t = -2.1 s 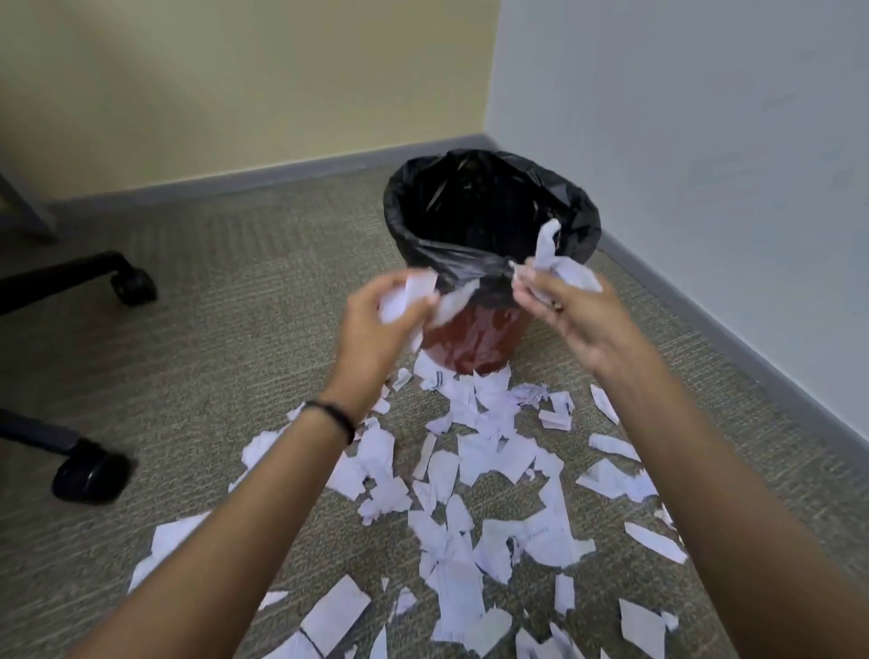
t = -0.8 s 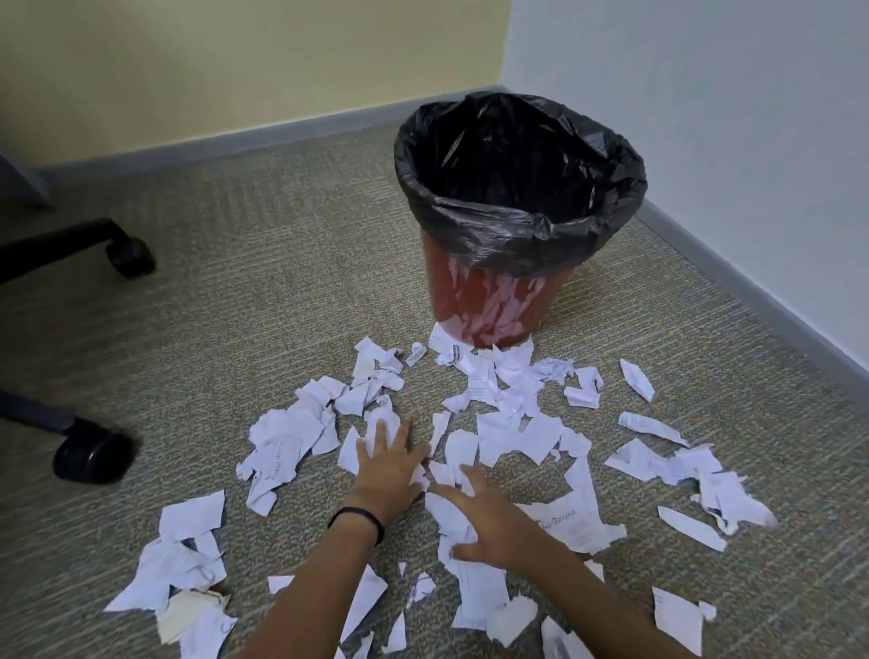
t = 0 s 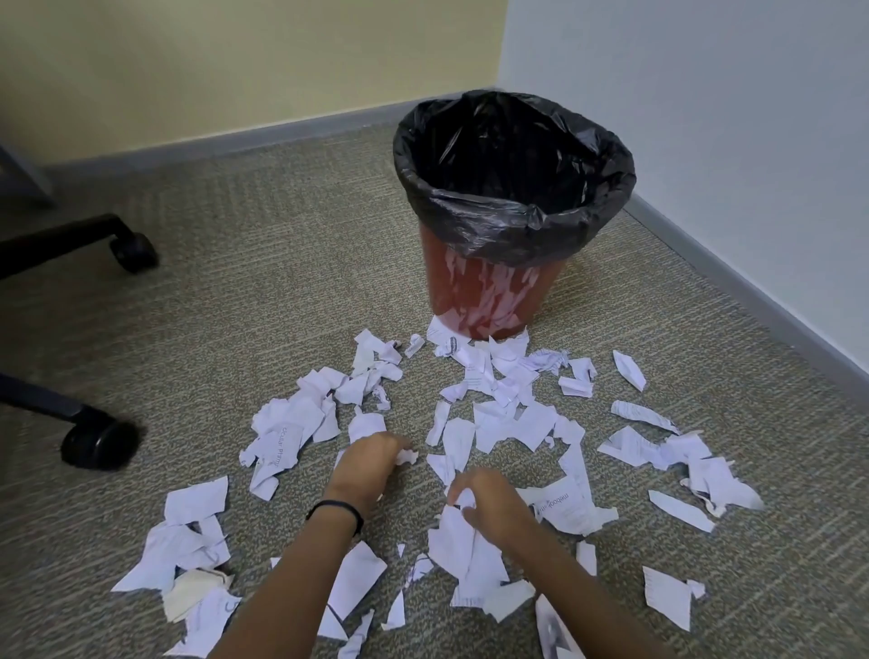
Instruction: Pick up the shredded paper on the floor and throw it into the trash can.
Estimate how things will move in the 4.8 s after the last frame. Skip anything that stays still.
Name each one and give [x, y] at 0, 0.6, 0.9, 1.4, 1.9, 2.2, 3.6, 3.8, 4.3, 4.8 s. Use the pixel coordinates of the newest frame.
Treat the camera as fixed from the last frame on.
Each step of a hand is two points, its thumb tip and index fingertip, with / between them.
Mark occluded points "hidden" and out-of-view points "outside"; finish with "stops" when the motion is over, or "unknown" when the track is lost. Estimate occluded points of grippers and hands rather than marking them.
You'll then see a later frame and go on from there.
bunch of white paper scraps: [405, 457] [477, 143] hidden hidden hidden hidden hidden hidden hidden hidden
bunch of white paper scraps: [464, 503] [555, 197] hidden hidden hidden hidden hidden hidden hidden hidden
small white paper scrap: hidden [417, 453] [417, 453] [417, 453] [411, 472] [409, 513] [522, 167] hidden hidden hidden
bunch of written paper scraps: [565, 505] [565, 505] [565, 505] [565, 505] [560, 507] [561, 513] [565, 549] [552, 530] [582, 221] hidden
left hand: [394, 454]/[397, 464] [476, 123]/[466, 136] [436, 119]/[462, 117] [425, 478]/[442, 432] [397, 477]/[412, 464] [389, 481]/[404, 479] [498, 151]/[458, 126] [436, 284]/[426, 249] [362, 504]/[354, 449] [352, 507]/[350, 445]
right hand: [467, 507]/[446, 510] [561, 178]/[575, 170] [567, 211]/[564, 180] [500, 502]/[501, 448] [509, 533]/[498, 486] [520, 591]/[494, 544] [552, 520]/[544, 506] [551, 535]/[565, 528] [562, 246]/[591, 222] [518, 214]/[519, 186]

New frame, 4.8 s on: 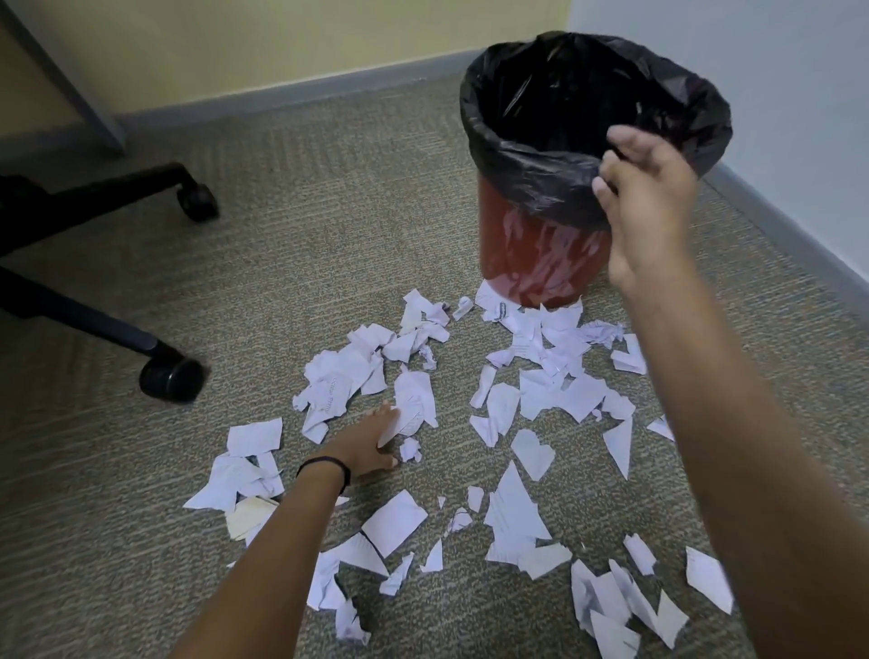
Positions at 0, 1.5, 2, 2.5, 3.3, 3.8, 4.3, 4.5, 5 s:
bunch of white paper scraps: [413, 402] [418, 390] [413, 383] [451, 386] [545, 111] hidden hidden hidden hidden
bunch of white paper scraps: [500, 406] [487, 401] [479, 408] [498, 415] [601, 137] hidden hidden hidden hidden
left hand: [396, 458]/[396, 400] [412, 428]/[449, 393] [408, 402]/[426, 381] [454, 388]/[462, 386] [502, 58]/[527, 111] [496, 260]/[501, 261] [411, 444]/[417, 379] stops
right hand: [600, 167]/[605, 134] [487, 428]/[480, 383] [509, 420]/[492, 409] [500, 436]/[501, 427] [692, 89]/[666, 95] [625, 276]/[612, 263] [573, 396]/[589, 361] [542, 358]/[547, 326] [476, 326]/[470, 307]

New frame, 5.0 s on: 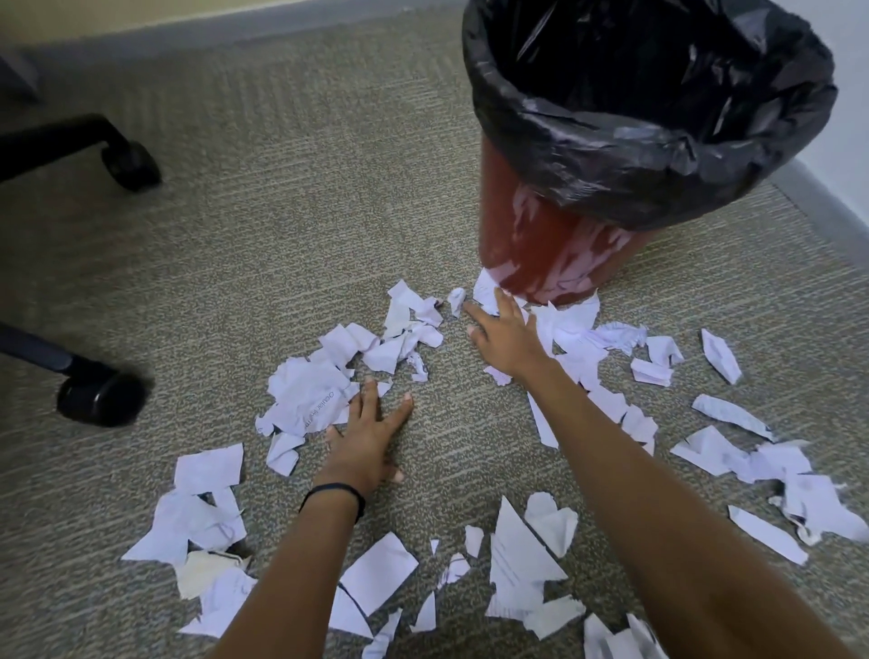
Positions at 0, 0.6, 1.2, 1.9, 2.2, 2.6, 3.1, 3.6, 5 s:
large bunch of white paper scraps: [308, 394] [308, 394] [308, 394] [360, 386] [458, 395] [664, 49] hidden hidden hidden
long white paper piece: hidden hidden [572, 386] [560, 439] [577, 422] [715, 95] [588, 123] stops
bunch of white paper scraps: hidden hidden hidden hidden hidden [419, 445] [419, 445] [419, 445] [380, 523]
bunch of white paper scraps: hidden hidden hidden [560, 528] [560, 528] [560, 528] [560, 528] [560, 528] [529, 516]
tapered white paper piece: hidden hidden [487, 388] [507, 418] stops
left hand: [393, 472]/[409, 394] [392, 472]/[410, 393] [392, 442]/[410, 395] [350, 422]/[356, 391] [480, 376]/[472, 345] outside/[664, 19] [566, 58]/[557, 64] [415, 411]/[409, 372] [353, 481]/[375, 445]
right hand: [474, 328]/[468, 302] [519, 367]/[521, 375] [517, 405]/[501, 361] [569, 464]/[589, 466] [585, 437]/[594, 434] [697, 136]/[695, 130] [793, 138]/[807, 82] [551, 499]/[565, 437] [545, 548]/[498, 501]

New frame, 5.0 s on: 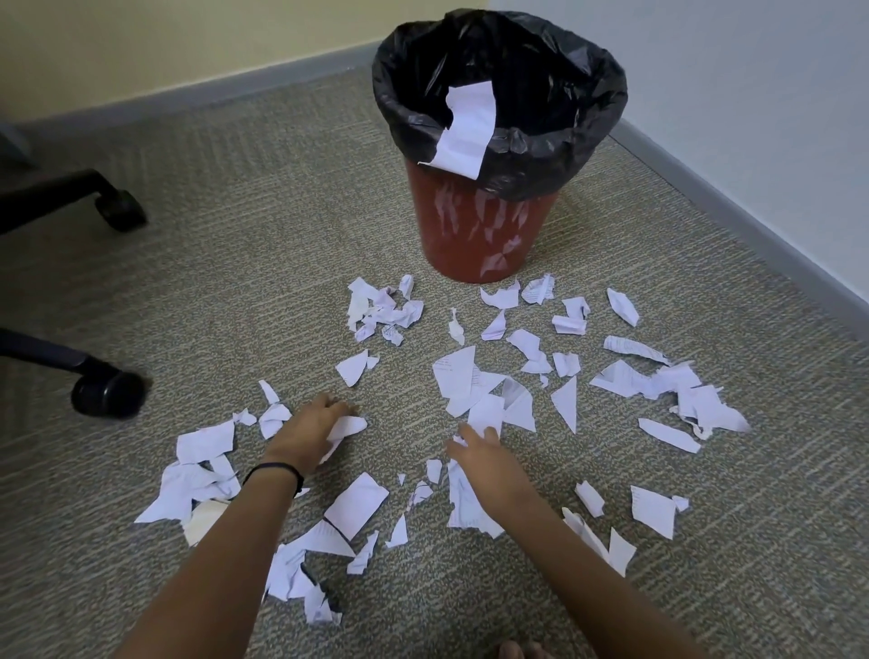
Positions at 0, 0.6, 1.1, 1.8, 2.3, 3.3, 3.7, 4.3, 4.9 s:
long white paper piece: [464, 130] [464, 130] [476, 173] hidden hidden hidden hidden hidden hidden
bunch of white paper scraps: [344, 431] [379, 387] [458, 124] hidden hidden hidden hidden hidden hidden
bunch of white paper scraps: [472, 438] [490, 420] [546, 175] hidden hidden hidden hidden hidden hidden
rectangular white paper piece: [356, 505] [356, 505] [356, 505] [356, 505] [356, 505] hidden hidden [365, 518] [356, 487]
bunch of white paper scraps: [502, 404] [502, 404] [502, 404] [502, 404] [502, 404] [468, 389] [477, 404] [467, 401] [471, 394]
left hand: [329, 436]/[346, 408] [374, 387]/[371, 371] [453, 163]/[455, 152] [420, 178]/[427, 156] [389, 473]/[412, 429] [337, 518]/[401, 491] [372, 522]/[404, 490] [357, 543]/[400, 510] [345, 512]/[393, 494]
right hand: [489, 464]/[451, 437] [489, 425]/[486, 414] [515, 193]/[518, 182] [544, 177]/[532, 153] [489, 426]/[502, 383] [499, 411]/[475, 374] [481, 395]/[482, 369] [468, 420]/[507, 381] [466, 410]/[502, 360]

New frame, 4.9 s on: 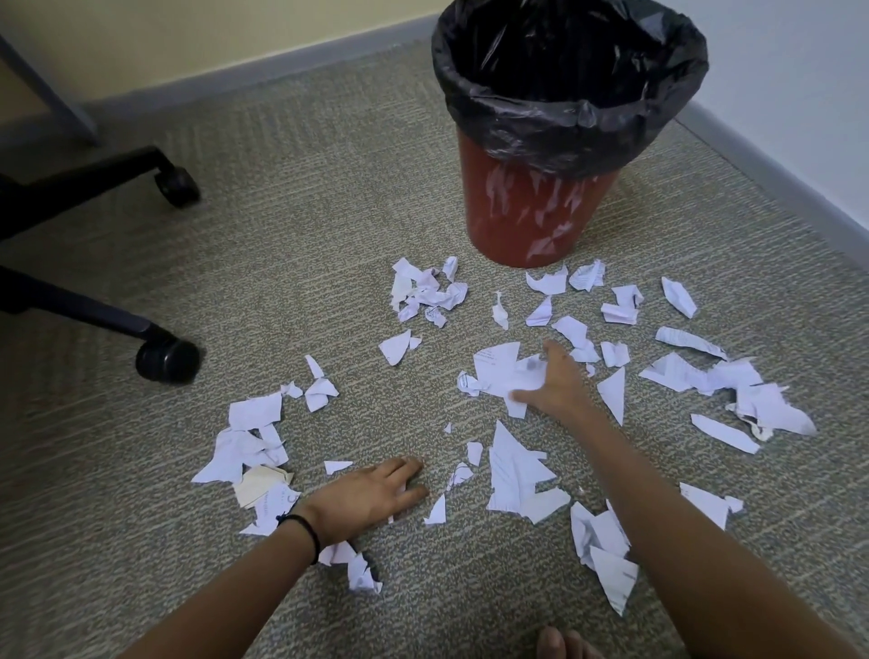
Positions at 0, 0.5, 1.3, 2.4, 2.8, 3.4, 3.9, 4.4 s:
rectangular white paper piece: [400, 461] [395, 432] [541, 81] hidden hidden hidden hidden hidden
bunch of white paper scraps: [521, 378] [482, 376] hidden hidden hidden hidden hidden hidden
cream and white paper scraps: [259, 485] [259, 485] hidden hidden hidden [349, 449] [379, 441] [379, 441]
left hand: [387, 487]/[434, 473] [407, 402]/[429, 392] outside [326, 423]/[316, 378] [315, 418]/[309, 377] [337, 432]/[316, 409] [377, 492]/[341, 473] [458, 457]/[459, 451]
right hand: [508, 395]/[546, 346] [486, 395]/[481, 370] [617, 9]/[609, 1] [458, 434]/[455, 387] [508, 397]/[491, 377] [608, 479]/[628, 460] [599, 513]/[664, 480] [519, 486]/[536, 444]

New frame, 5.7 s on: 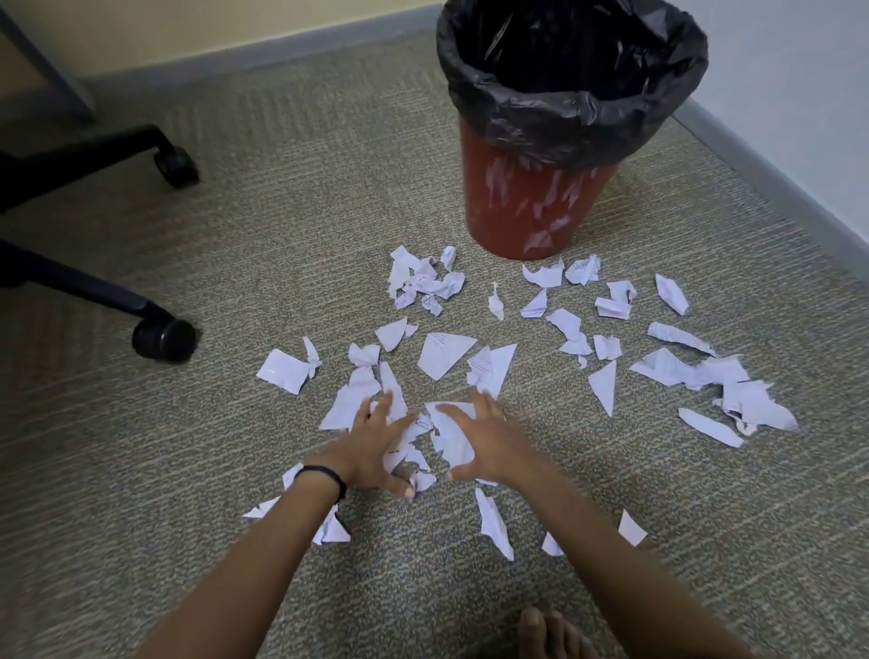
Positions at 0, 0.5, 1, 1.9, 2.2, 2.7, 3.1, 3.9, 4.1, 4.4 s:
cream and white paper scraps: hidden [406, 430] [500, 99] hidden hidden hidden hidden hidden hidden hidden
bunch of white paper scraps: [454, 432] [479, 442] [638, 69] hidden hidden hidden hidden hidden hidden hidden
tapered white paper piece: [444, 353] [444, 353] [444, 353] [444, 353] [444, 353] [458, 342] [463, 324] [459, 368] [470, 368] [537, 159]
bunch of white paper scraps: [569, 330] [569, 330] [569, 330] [569, 330] [569, 330] [529, 305] [494, 355] [492, 415] [503, 404] [621, 162]
left hand: [409, 494]/[414, 410] [388, 431]/[402, 426] [515, 126]/[511, 109] [451, 165]/[470, 164] [418, 335]/[401, 295] [477, 373]/[455, 321] [465, 362]/[469, 334] [435, 364]/[443, 365] [464, 362]/[465, 361] [520, 163]/[534, 168]
right hand: [451, 470]/[439, 402] [486, 443]/[466, 430] [588, 90]/[595, 68] [644, 210]/[629, 190] [589, 328]/[618, 324] [503, 315]/[530, 290] [486, 366]/[494, 326] [494, 432]/[495, 425] [501, 423]/[496, 407] [582, 181]/[580, 177]

